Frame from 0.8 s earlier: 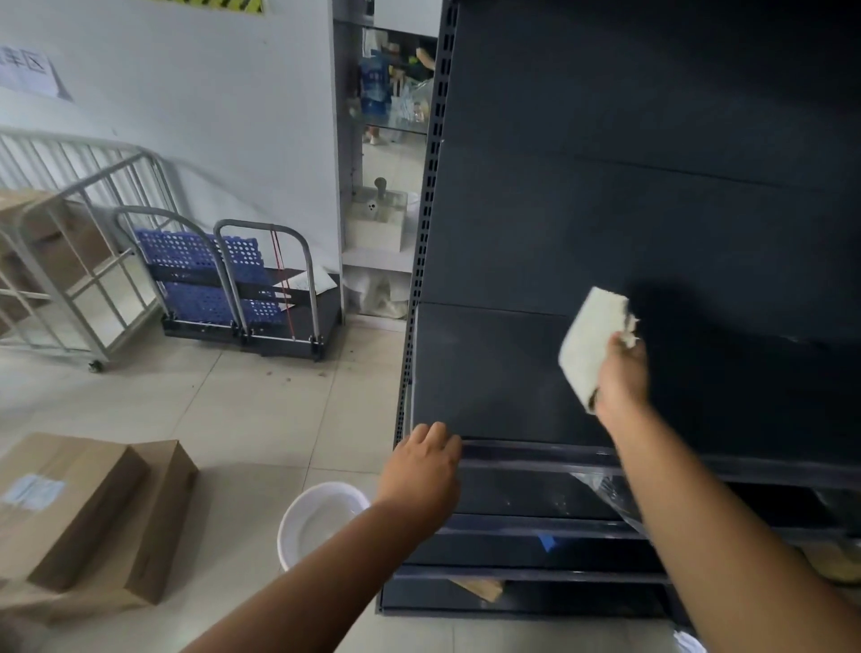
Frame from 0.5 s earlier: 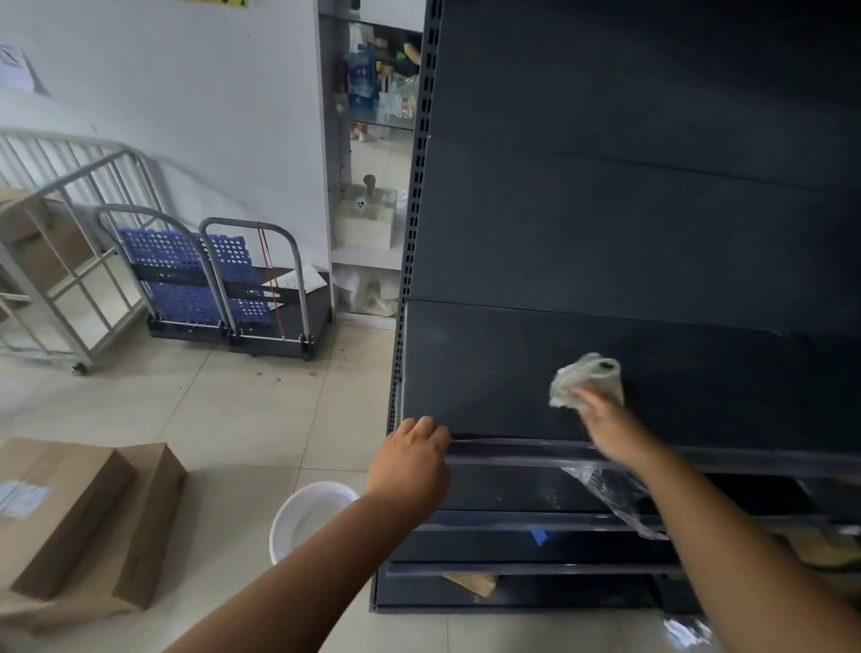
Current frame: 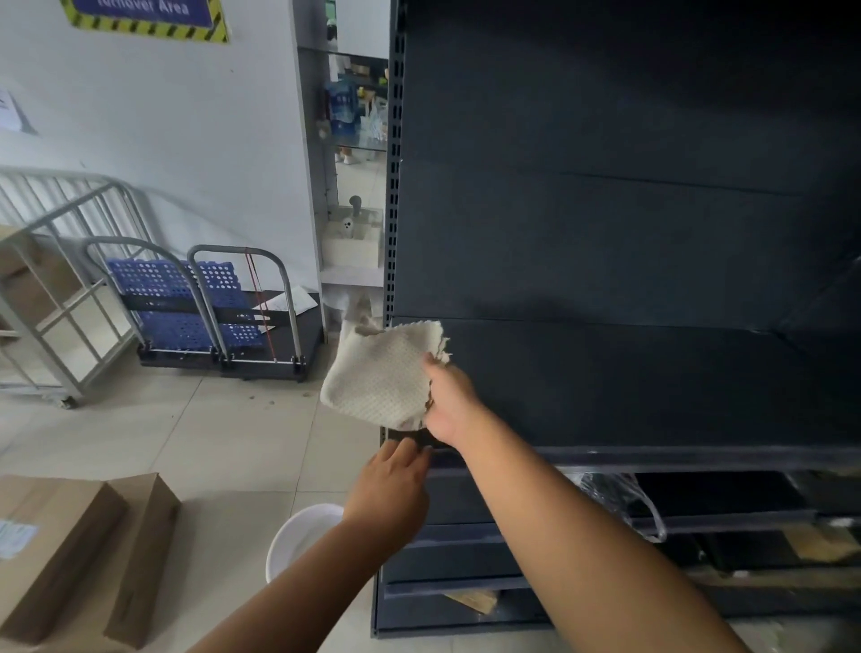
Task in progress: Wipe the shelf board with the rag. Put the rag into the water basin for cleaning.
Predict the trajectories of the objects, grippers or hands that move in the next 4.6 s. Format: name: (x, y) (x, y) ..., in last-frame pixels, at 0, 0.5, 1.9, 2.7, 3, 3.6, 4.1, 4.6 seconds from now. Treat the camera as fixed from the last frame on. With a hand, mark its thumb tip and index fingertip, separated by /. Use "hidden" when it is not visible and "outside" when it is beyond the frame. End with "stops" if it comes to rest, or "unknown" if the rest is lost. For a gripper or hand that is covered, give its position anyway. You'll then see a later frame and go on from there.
beige textured rag: (382, 373) (572, 329) (521, 320) (330, 422) (213, 449) (223, 470) (302, 538) (322, 558)
left hand: (417, 480)/(433, 443) (415, 457)/(433, 442) (481, 299)/(507, 315) (282, 435)/(284, 425) (170, 457)/(173, 448) (194, 478)/(193, 475) (281, 542)/(281, 539) (302, 563)/(303, 557)
right hand: (419, 357)/(409, 363) (552, 338)/(555, 319) (550, 301)/(529, 300) (353, 411)/(349, 389) (234, 437)/(235, 429) (254, 463)/(252, 456) (322, 534)/(323, 535) (342, 556)/(341, 550)

